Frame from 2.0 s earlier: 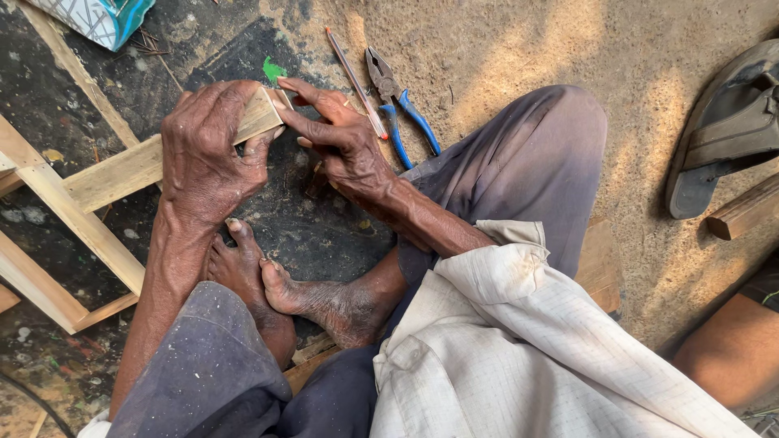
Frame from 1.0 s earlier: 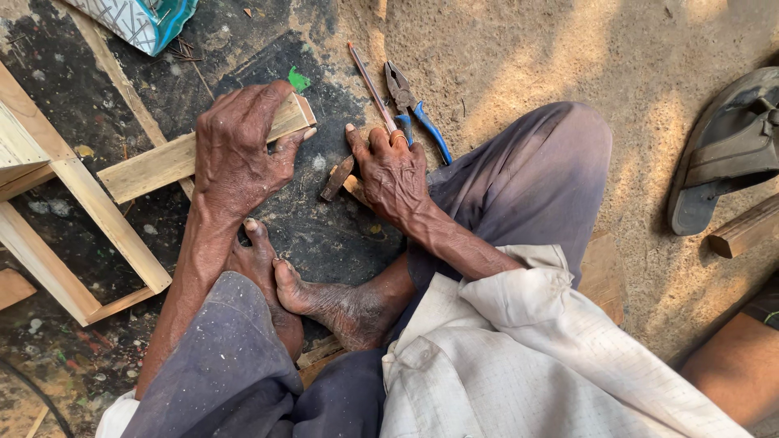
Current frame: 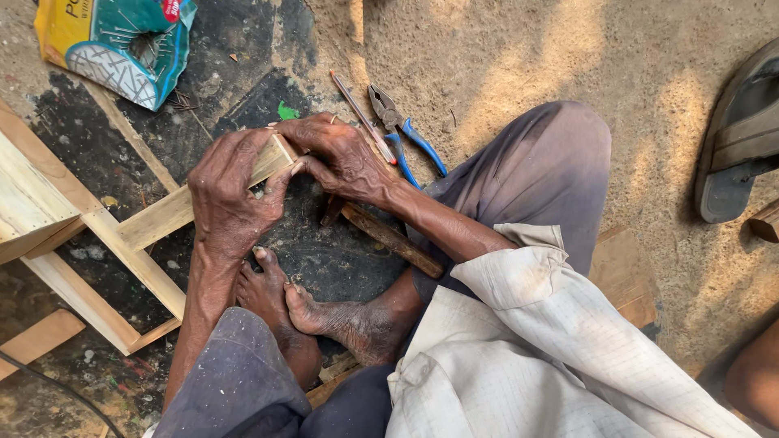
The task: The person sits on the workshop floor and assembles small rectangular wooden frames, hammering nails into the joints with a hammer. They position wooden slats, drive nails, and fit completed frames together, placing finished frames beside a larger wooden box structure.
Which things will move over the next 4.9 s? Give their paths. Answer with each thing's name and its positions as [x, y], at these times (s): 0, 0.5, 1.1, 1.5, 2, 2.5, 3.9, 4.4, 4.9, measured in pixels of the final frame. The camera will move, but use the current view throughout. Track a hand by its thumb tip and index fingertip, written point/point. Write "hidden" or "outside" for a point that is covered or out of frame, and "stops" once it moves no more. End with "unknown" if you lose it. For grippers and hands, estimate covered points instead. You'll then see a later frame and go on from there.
small rectangular wooden frame: [198, 200] [206, 200] [206, 202] [207, 198] [217, 188] stops
hammer with wooden handle: [375, 230] [375, 230] [375, 230] [375, 230] [375, 230] [366, 222] [304, 164] [307, 163] [306, 155]
left hand: [291, 166]/[268, 131] [290, 172]/[273, 137] [284, 177]/[270, 136] [306, 163]/[280, 135] [301, 153]/[289, 122] [315, 150]/[293, 122] [303, 150]/[289, 140] [304, 153]/[288, 131] [306, 153]/[287, 122]
right hand: [292, 163]/[272, 126] [295, 163]/[274, 133] [302, 167]/[277, 138] [312, 166]/[288, 113] [359, 165]/[301, 143] [381, 249]/[365, 186] [356, 164]/[334, 145] [359, 170]/[336, 149] [366, 167]/[335, 141]

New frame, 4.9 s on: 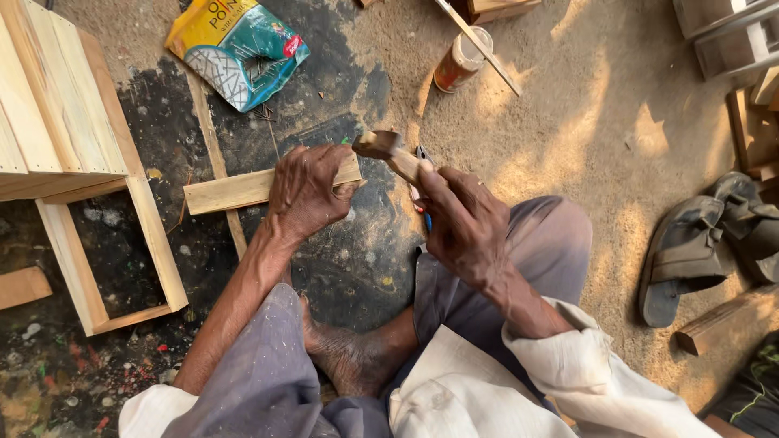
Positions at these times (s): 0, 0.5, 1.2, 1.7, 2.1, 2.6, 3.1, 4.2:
hammer with wooden handle: [405, 164] [396, 168] [392, 164] [395, 166] [394, 168] [415, 233] [373, 220] [373, 220]
left hand: [353, 180]/[349, 151] [352, 179]/[350, 140] [358, 173]/[350, 142] [357, 178]/[350, 133] [354, 177]/[352, 141] [300, 189]/[272, 146] [202, 205]/[206, 185] [222, 217]/[221, 202]
right hand: [425, 195]/[422, 163] [422, 199]/[410, 172] [421, 195]/[411, 163] [421, 193]/[411, 161] [410, 198]/[409, 167] [420, 254]/[433, 207] [367, 165]/[365, 146] [398, 202]/[401, 169]

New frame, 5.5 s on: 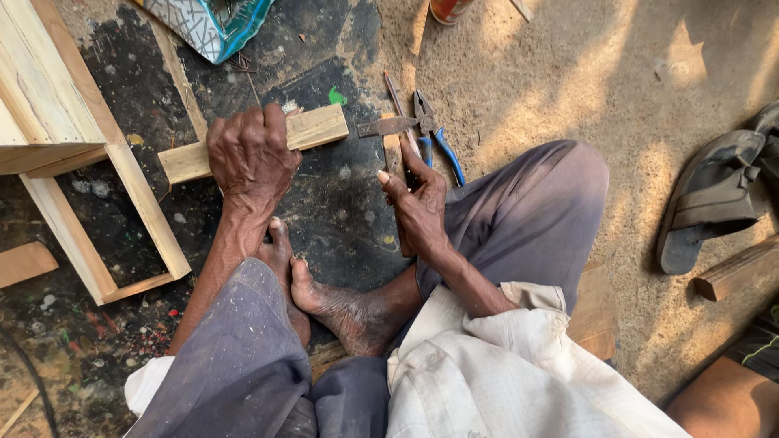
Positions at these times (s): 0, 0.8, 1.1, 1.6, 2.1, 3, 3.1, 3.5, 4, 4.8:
small rectangular wooden frame: [256, 144] [258, 139] [258, 139] [261, 139] [261, 138] [267, 166] [266, 167] [262, 165] [267, 162] [265, 134]
hammer with wooden handle: [394, 164] [395, 161] [372, 141] [359, 119] [413, 177] [371, 176] stops
left hand: [278, 131]/[270, 135] [289, 127]/[279, 126] [293, 129]/[281, 123] [284, 115]/[283, 125] [308, 144]/[283, 89] [202, 207]/[192, 166] [226, 210]/[191, 169] [238, 206]/[192, 172] [230, 196]/[190, 160] [227, 148]/[213, 143]
right hand: [379, 178]/[397, 140] [386, 176]/[408, 130] [391, 161]/[385, 128] [388, 140]/[371, 104] [413, 185]/[432, 131] [367, 144]/[364, 122] [367, 141]/[363, 118] [362, 131]/[358, 112] [359, 127]/[354, 108] [333, 130]/[323, 75]

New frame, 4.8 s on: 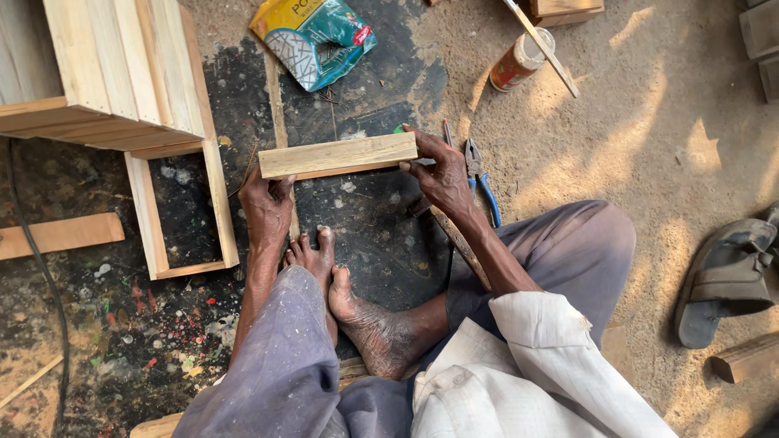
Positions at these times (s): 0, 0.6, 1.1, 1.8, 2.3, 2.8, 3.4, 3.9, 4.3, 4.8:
small rectangular wooden frame: [338, 157] [365, 158] stops
hammer with wooden handle: [453, 234] [453, 234] [453, 234] [475, 195] [468, 161] [461, 121] [429, 155] [427, 156] [430, 155] [422, 152]
left hand: [296, 165]/[285, 160] [319, 185]/[303, 163] [318, 190]/[305, 173] [388, 172]/[364, 124] [384, 170]/[363, 123] [384, 170]/[365, 123] [381, 173]/[364, 124] stops
right hand: [394, 164]/[396, 118] [418, 137]/[423, 114] [415, 128]/[419, 113] [471, 217]/[478, 192] [458, 187]/[470, 157] [457, 164]/[475, 127] [457, 182]/[428, 148] [456, 181]/[430, 151] [456, 181]/[429, 150] [455, 174]/[423, 149]

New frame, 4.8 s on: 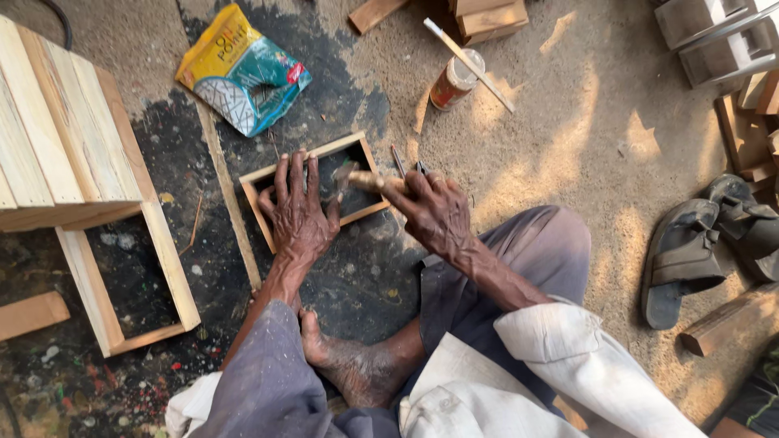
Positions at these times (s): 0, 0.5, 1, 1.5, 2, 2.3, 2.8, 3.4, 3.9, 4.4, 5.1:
small rectangular wooden frame: [315, 191] [318, 190] [316, 192] [315, 193] [317, 191] [317, 194] [266, 184] [266, 192] [270, 196] [270, 219] [273, 218]
hammer with wooden handle: [371, 183] [378, 174] [458, 182] [406, 168] [426, 175] [419, 171] [415, 169] [385, 176] [399, 171] [393, 168] [393, 175]
left hand: [335, 203]/[312, 157] [338, 197]/[313, 153] [347, 201]/[312, 154] [348, 202]/[315, 152] [345, 184]/[312, 138] [324, 179]/[306, 142] [252, 188]/[264, 171] [318, 193]/[301, 160] [313, 197]/[303, 161] [316, 219]/[297, 181] [246, 149]/[262, 133]
right hand: [410, 196]/[373, 177] [411, 195]/[378, 175] [451, 210]/[471, 174] [404, 191]/[417, 156] [421, 198]/[439, 163] [413, 194]/[434, 156] [408, 195]/[428, 159] [404, 209]/[402, 183] [420, 202]/[417, 179] [401, 203]/[407, 171] [402, 205]/[408, 176]

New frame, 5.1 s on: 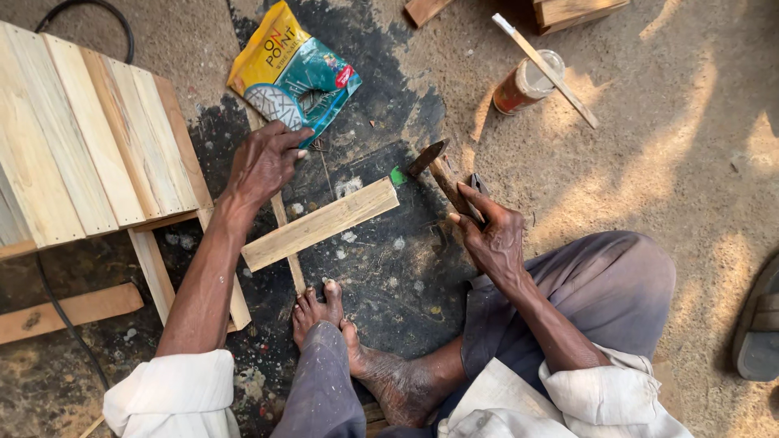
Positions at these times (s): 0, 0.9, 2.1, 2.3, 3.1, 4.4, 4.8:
small rectangular wooden frame: [321, 224] [321, 224] [316, 213] [316, 212] [318, 212] [322, 207] [322, 207]
hammer with wooden handle: [447, 186] [446, 190] [498, 203] [475, 201] [431, 204] [430, 199] [433, 211]
small metal nail: hidden [310, 125] [387, 186] [388, 184] hidden hidden hidden
left hand: [296, 151]/[313, 134] [315, 118]/[315, 116] [384, 187]/[382, 181] [389, 185]/[386, 176] [387, 186]/[376, 167] [402, 187]/[381, 165] [382, 185]/[380, 165]
right hand: [455, 216]/[463, 184] [455, 218]/[462, 188] [481, 243]/[522, 197] [478, 245]/[498, 207] [457, 244]/[454, 215] [467, 238]/[453, 213] [455, 247]/[454, 224]

